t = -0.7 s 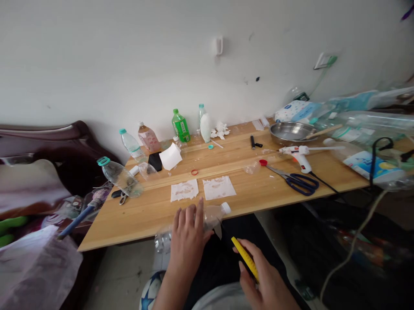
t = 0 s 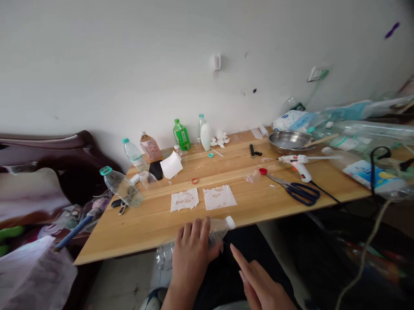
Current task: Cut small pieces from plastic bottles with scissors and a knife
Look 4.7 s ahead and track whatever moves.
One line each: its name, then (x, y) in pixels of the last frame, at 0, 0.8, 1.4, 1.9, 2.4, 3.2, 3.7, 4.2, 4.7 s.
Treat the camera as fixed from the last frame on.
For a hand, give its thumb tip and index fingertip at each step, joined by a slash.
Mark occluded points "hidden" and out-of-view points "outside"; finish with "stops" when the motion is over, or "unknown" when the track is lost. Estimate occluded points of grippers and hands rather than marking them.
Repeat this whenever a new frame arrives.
clear plastic bottle with dark green label: (193, 241) (193, 155) (199, 155) stops
yellow and black utility knife: (225, 191) (213, 148) (226, 153) (220, 156) (220, 153) (217, 158) (221, 155) (221, 156) (217, 159)
left hand: (214, 240)/(209, 218) (204, 163)/(206, 150) (211, 159)/(209, 151) (209, 162)/(206, 154) (209, 162)/(208, 150) (206, 162)/(204, 154) (209, 161)/(206, 153) (205, 162)/(206, 149) (207, 161)/(207, 152)
right hand: (244, 275)/(232, 246) (216, 152)/(213, 145) (228, 155)/(222, 149) (226, 162)/(220, 153) (225, 160)/(220, 148) (222, 162)/(218, 157) (224, 161)/(222, 151) (224, 161)/(221, 153) (220, 162)/(217, 156)

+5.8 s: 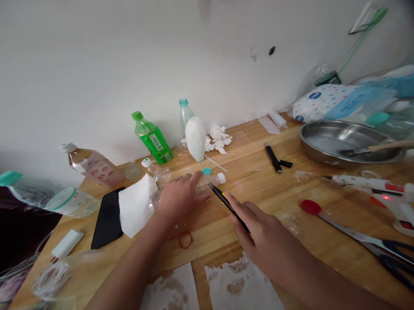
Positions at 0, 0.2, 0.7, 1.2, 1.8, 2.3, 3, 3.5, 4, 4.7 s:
clear plastic bottle with dark green label: (184, 189) (184, 189) (185, 189) (184, 189) (184, 189) (184, 190) (184, 190) (182, 189) (182, 184) (180, 222)
yellow and black utility knife: (228, 206) (229, 205) (227, 203) (221, 197) (216, 193) (212, 189) (221, 202) (221, 202) (219, 194) (247, 212)
left hand: (207, 192)/(200, 176) (207, 194)/(202, 175) (207, 194)/(205, 172) (208, 193)/(205, 173) (208, 195)/(203, 173) (209, 194)/(202, 173) (209, 187)/(202, 173) (208, 182)/(203, 175) (202, 171)/(198, 169) (213, 207)/(205, 188)
right hand: (237, 217)/(225, 193) (238, 216)/(226, 193) (238, 217)/(226, 194) (235, 221)/(224, 195) (231, 219)/(219, 192) (225, 206)/(216, 185) (230, 222)/(216, 195) (234, 222)/(214, 196) (230, 212)/(214, 189) (273, 240)/(253, 208)

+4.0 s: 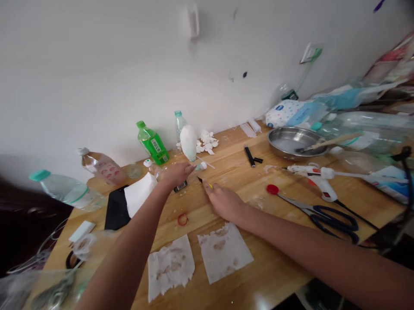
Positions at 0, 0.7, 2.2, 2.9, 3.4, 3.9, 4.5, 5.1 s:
clear plastic bottle with dark green label: (179, 179) (179, 198) (181, 179) (178, 177) (176, 175) (176, 175) (179, 177) (178, 179)
yellow and black utility knife: (208, 184) (223, 188) (210, 188) (209, 185) (204, 176) (206, 178) (204, 174) (203, 177)
left hand: (194, 167)/(191, 167) (201, 186)/(196, 176) (200, 177)/(192, 169) (194, 171)/(189, 171) (192, 169)/(186, 166) (190, 168)/(186, 165) (191, 162)/(184, 164) (193, 174)/(187, 163)
right hand: (216, 196)/(204, 181) (239, 204)/(226, 185) (216, 200)/(207, 182) (216, 199)/(206, 181) (211, 188)/(205, 173) stops

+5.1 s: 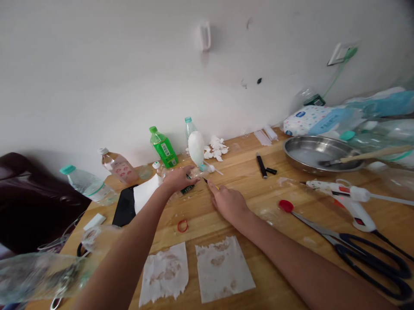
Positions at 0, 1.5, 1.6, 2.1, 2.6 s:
clear plastic bottle with dark green label: (184, 183) (183, 178) (182, 178) (200, 151) (226, 144)
yellow and black utility knife: (208, 183) (209, 183) (210, 182) (249, 169) (255, 174)
left hand: (198, 179)/(194, 168) (202, 178)/(193, 172) (201, 180)/(194, 170) (206, 147)/(197, 126) (234, 139)/(220, 127)
right hand: (216, 194)/(209, 181) (216, 194)/(210, 181) (217, 195)/(211, 181) (251, 176)/(242, 170) (259, 180)/(258, 179)

